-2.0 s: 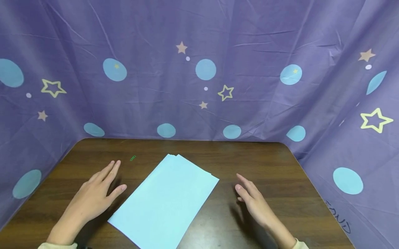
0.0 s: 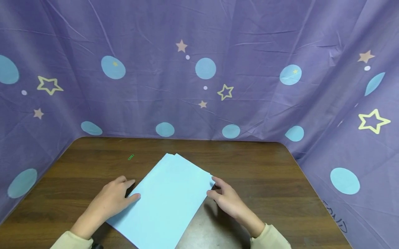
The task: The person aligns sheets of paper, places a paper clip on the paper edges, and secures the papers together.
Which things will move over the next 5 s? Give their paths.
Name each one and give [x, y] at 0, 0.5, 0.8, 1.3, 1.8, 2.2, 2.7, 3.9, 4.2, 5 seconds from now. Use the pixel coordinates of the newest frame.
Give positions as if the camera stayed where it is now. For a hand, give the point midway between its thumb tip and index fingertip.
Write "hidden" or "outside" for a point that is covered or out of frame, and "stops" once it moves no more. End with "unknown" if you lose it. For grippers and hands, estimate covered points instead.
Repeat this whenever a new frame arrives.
stack of light blue paper sheets: [165, 197] [165, 197] [164, 197] [165, 196] [165, 197] [166, 196] [169, 194] [178, 194] [181, 194] [189, 194]
left hand: [132, 189] [134, 191] [134, 191] [135, 191] [135, 192] [137, 193] [138, 194] [147, 196] [149, 196] [157, 199]
right hand: [205, 184] [203, 184] [202, 185] [201, 183] [201, 181] [199, 180] [198, 179] [203, 175] [205, 174] [209, 172]

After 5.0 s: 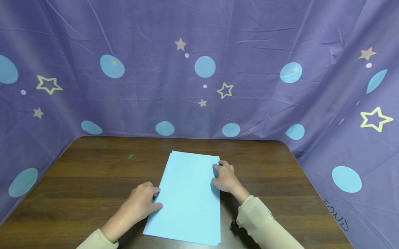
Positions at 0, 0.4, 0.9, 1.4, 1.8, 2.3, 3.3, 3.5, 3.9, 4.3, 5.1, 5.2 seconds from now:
stack of light blue paper sheets: [189, 193] [192, 193] [195, 193] [198, 191] [200, 190] [200, 190] stops
left hand: [156, 198] [159, 199] [163, 200] [165, 202] [167, 202] [168, 201] [169, 199] [169, 199] [170, 198] [169, 197] stops
right hand: [209, 171] [212, 171] [214, 170] [215, 169] [216, 167] stops

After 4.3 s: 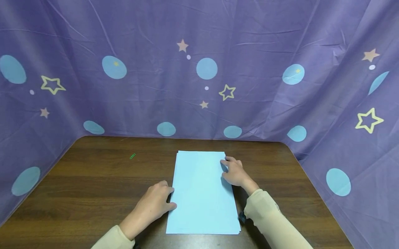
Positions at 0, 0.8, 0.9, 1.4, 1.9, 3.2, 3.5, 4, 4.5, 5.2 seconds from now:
left hand: [170, 199] [169, 197] [169, 196] [168, 189] [169, 184] [168, 181] stops
right hand: [218, 166] [218, 166] [218, 166] [221, 165] [226, 166] [226, 175] [227, 178] stops

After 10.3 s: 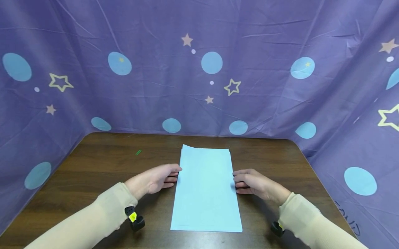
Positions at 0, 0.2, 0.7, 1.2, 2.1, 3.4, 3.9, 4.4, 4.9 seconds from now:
right hand: [229, 178] [228, 178] [228, 177] [228, 178] [228, 178] [229, 178] [229, 174] [228, 169] [227, 170]

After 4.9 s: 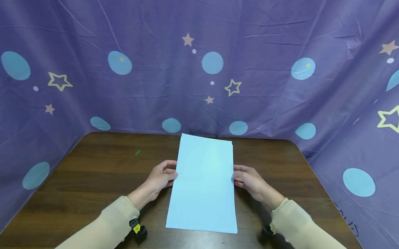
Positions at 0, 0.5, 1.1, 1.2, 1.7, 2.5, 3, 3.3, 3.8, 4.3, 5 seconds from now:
stack of light blue paper sheets: [204, 181] [204, 181] [204, 178] [204, 176] [205, 168] [204, 163] [204, 159] [204, 155] [205, 149] [206, 144] [206, 139]
left hand: [173, 168] [173, 168] [172, 165] [172, 163] [173, 156] [171, 151] [170, 147] [170, 145] [170, 142] [170, 140] [169, 138]
right hand: [227, 170] [227, 171] [228, 167] [228, 165] [230, 157] [230, 152] [231, 150] [231, 147] [233, 144] [234, 141] [235, 140]

